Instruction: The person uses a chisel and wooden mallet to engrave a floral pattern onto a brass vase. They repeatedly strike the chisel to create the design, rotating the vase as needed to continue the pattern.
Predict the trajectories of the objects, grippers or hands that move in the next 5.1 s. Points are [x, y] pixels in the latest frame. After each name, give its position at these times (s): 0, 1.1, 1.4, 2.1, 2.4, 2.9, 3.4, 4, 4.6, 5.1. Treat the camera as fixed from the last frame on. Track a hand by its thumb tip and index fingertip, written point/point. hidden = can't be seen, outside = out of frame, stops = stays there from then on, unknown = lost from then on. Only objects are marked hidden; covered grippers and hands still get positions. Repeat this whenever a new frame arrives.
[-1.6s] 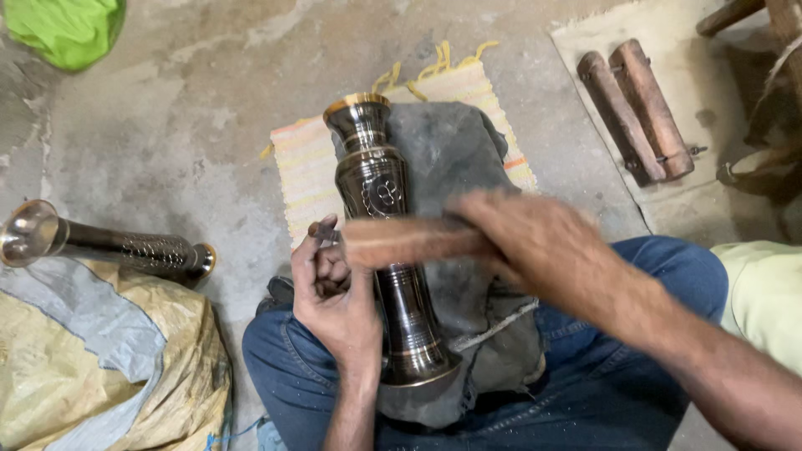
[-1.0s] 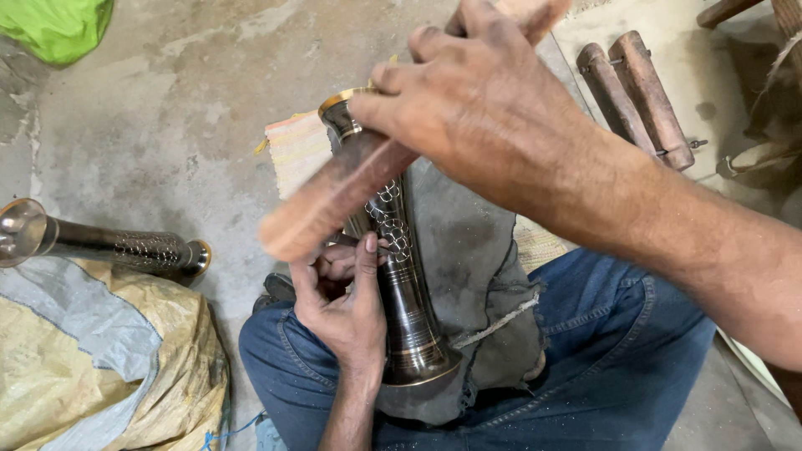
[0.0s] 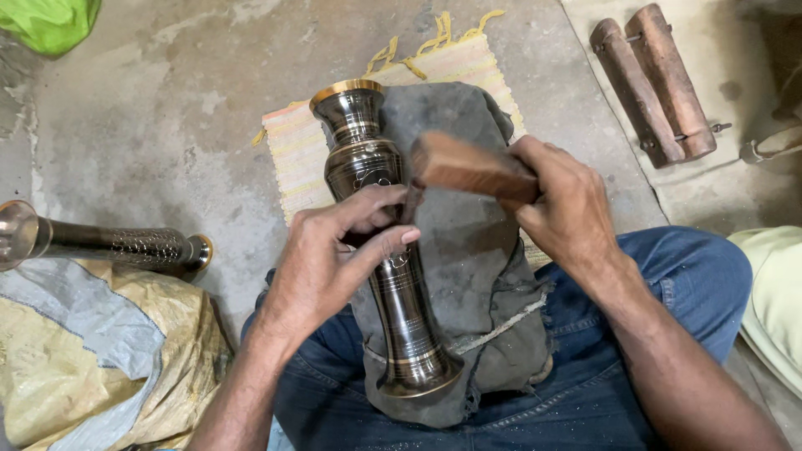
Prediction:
wooden mallet stick: [489, 173] [501, 171] [475, 138] [342, 164] [336, 144] [397, 123] [506, 120] [557, 193] [546, 209] [453, 124]
small metal chisel: [411, 204] [398, 215] [371, 222] [335, 242] [320, 245] [343, 227] [396, 202] [416, 227] [427, 234] [357, 220]
left hand: [407, 241]/[400, 195] [402, 251]/[393, 204] [382, 247]/[362, 210] [347, 246]/[328, 236] [343, 247]/[314, 248] [361, 241]/[336, 213] [402, 237]/[388, 188] [406, 255]/[414, 208] [413, 265]/[428, 224] [367, 239]/[349, 203]
right hand: [511, 192]/[511, 153] [517, 170]/[532, 157] [508, 170]/[496, 133] [352, 170]/[297, 132] [353, 151]/[322, 121] [420, 120]/[383, 87] [508, 179]/[503, 131] [527, 211]/[549, 175] [559, 208]/[566, 196] [470, 148]/[475, 123]

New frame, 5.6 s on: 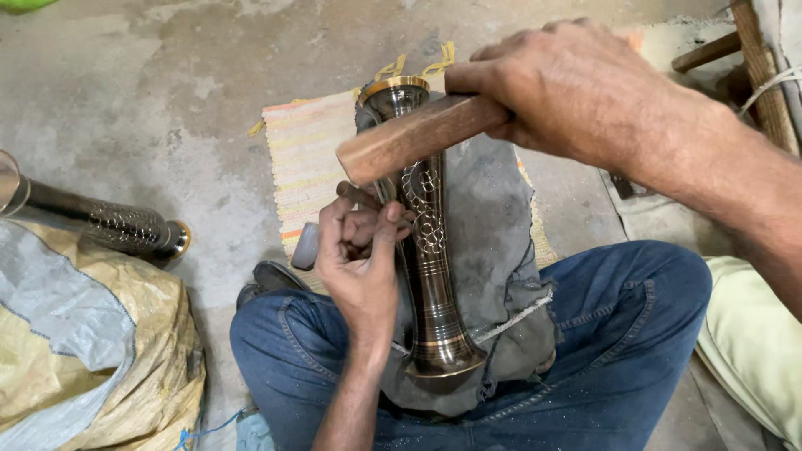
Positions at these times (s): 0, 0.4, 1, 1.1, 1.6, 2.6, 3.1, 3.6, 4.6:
wooden mallet stick: [476, 113] [437, 92] [483, 83] [523, 108] [555, 158] [551, 210] [528, 171] [488, 97] [454, 100]
small metal chisel: [372, 203] [375, 203] [405, 181] [415, 181] [464, 200] [478, 219] [432, 200] [386, 185] [378, 195]
left hand: [391, 212]/[363, 192] [398, 210]/[365, 198] [417, 204]/[394, 168] [423, 203]/[404, 170] [455, 230]/[455, 190] [457, 243]/[476, 209] [435, 219]/[425, 183] [404, 204]/[384, 170] [399, 205]/[369, 186]
right hand: [484, 128]/[463, 90] [454, 98]/[441, 67] [503, 108]/[503, 70] [537, 107]/[530, 85] [532, 202]/[545, 171] [558, 226]/[566, 197] [542, 181]/[550, 154] [501, 127]/[502, 96] [463, 92]/[442, 77]

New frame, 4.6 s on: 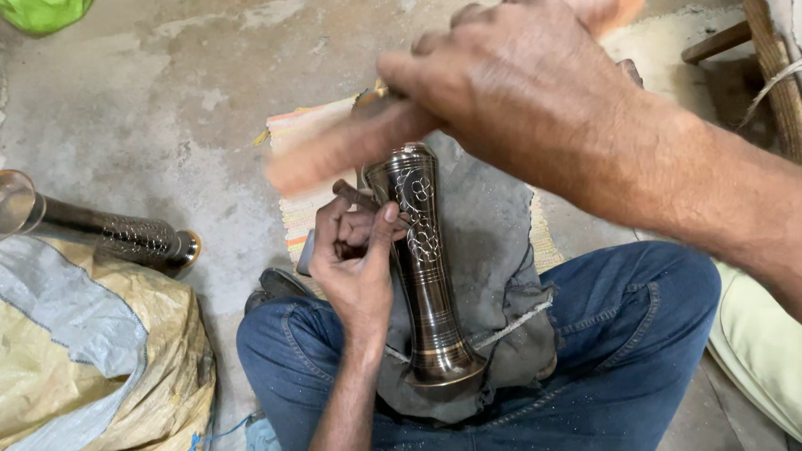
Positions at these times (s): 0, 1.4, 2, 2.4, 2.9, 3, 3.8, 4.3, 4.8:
wooden mallet stick: [432, 106] [549, 196] [550, 214] [574, 195] [529, 192] [556, 155] [491, 116] [526, 140] [566, 197]
small metal chisel: [367, 203] [459, 199] [440, 187] [455, 211] [439, 203] [438, 191] [398, 190] [443, 178] [477, 201]
left hand: [388, 212]/[358, 193] [447, 230]/[453, 189] [434, 221]/[440, 183] [437, 236]/[458, 199] [434, 228]/[440, 185] [430, 223]/[431, 178] [412, 207]/[387, 177] [450, 205]/[437, 167] [458, 227]/[471, 195]
right hand: [442, 98]/[419, 84] [549, 199]/[565, 183] [538, 214]/[559, 207] [536, 197]/[564, 191] [552, 205]/[563, 186] [539, 190]/[571, 179] [502, 132]/[509, 99] [535, 157]/[543, 132] [550, 187]/[570, 179]

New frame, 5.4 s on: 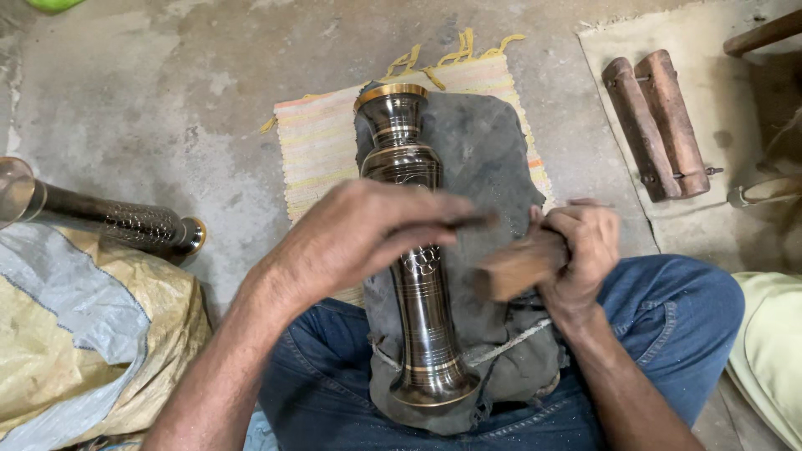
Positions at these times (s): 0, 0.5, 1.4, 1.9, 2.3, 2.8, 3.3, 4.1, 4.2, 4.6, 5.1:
wooden mallet stick: [533, 258] [575, 235] [580, 238] [549, 211] [548, 214] [538, 191] [388, 105] [409, 92] [373, 95] [408, 95] [513, 87]
small metal chisel: [461, 223] [468, 222] [468, 226] [454, 214] [446, 210] [428, 219] [331, 252] [351, 207] [350, 207] [365, 199] [422, 173]
left hand: [449, 250]/[475, 219] [453, 243]/[470, 210] [443, 246]/[464, 215] [441, 236]/[457, 203] [432, 237]/[441, 198] [410, 244]/[417, 209] [349, 252]/[340, 241] [366, 207]/[342, 201] [369, 206]/[342, 205] [380, 204]/[348, 186] [424, 203]/[414, 156]
right hand: [525, 212]/[548, 218] [538, 210]/[566, 212] [557, 198]/[583, 199] [564, 209]/[570, 201] [560, 224]/[571, 195] [543, 189]/[553, 169] [380, 143]/[401, 106] [404, 84]/[388, 71] [388, 99]/[378, 70] [406, 71]/[384, 60] [527, 139]/[534, 112]

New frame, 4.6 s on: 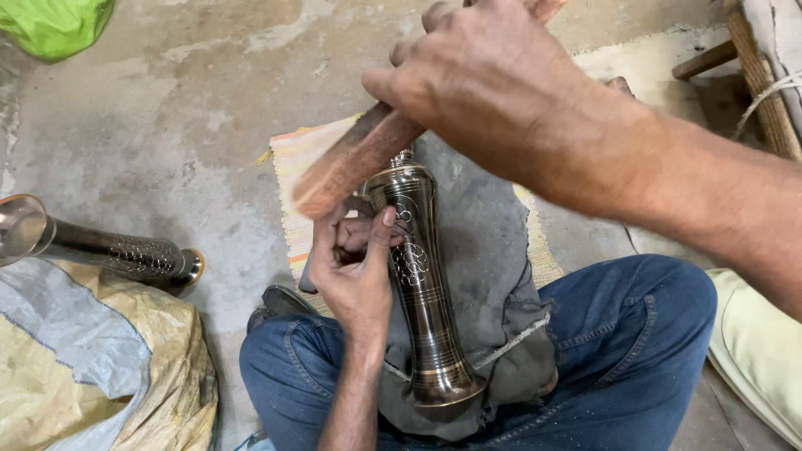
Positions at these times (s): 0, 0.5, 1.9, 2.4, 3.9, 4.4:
wooden mallet stick: [414, 113] [505, 106] [524, 210] [573, 243] [498, 127] [516, 118]
small metal chisel: [372, 212] [425, 186] [475, 196] [487, 236] [378, 207] [398, 193]
left hand: [386, 216]/[355, 200] [428, 213]/[417, 171] [463, 220]/[475, 183] [470, 251]/[484, 228] [397, 216]/[367, 209] [416, 207]/[386, 175]
right hand: [411, 92]/[392, 83] [520, 152]/[525, 128] [529, 230]/[546, 192] [544, 212]/[570, 211] [494, 126]/[505, 104] [520, 116]/[524, 105]

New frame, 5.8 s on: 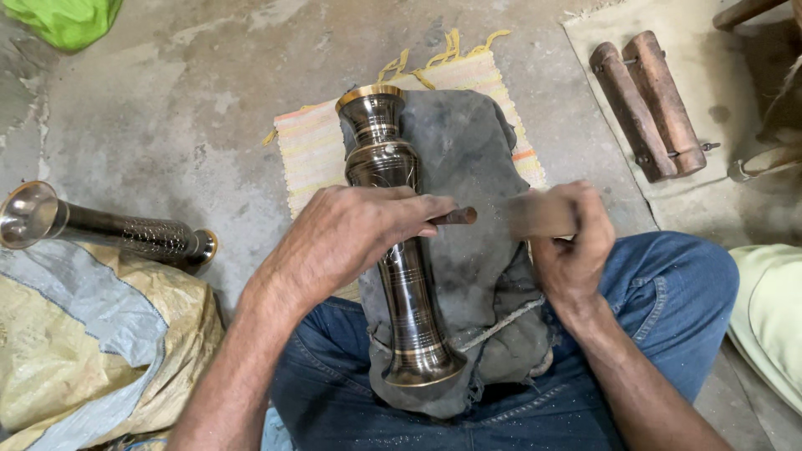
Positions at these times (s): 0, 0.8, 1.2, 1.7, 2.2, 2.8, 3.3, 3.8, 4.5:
wooden mallet stick: [549, 214] [457, 112] [430, 117] [483, 108] [484, 102] [544, 182] [530, 218] [551, 214] [490, 147]
small metal chisel: [449, 217] [347, 218] [349, 216] [372, 197] [415, 160] [456, 189] [463, 216] [460, 224] [360, 204]
left hand: [424, 236]/[444, 203] [365, 215]/[335, 223] [369, 217]/[342, 223] [393, 202]/[368, 191] [421, 189]/[402, 149] [444, 218]/[454, 182] [447, 236]/[460, 207] [434, 246]/[454, 218] [382, 215]/[352, 200]
right hand: [527, 202]/[557, 191] [460, 91]/[442, 75] [441, 110]/[419, 84] [488, 104]/[474, 77] [516, 149]/[528, 120] [514, 213]/[535, 195] [535, 212]/[549, 202] [522, 197]/[543, 199] [496, 161]/[480, 113]

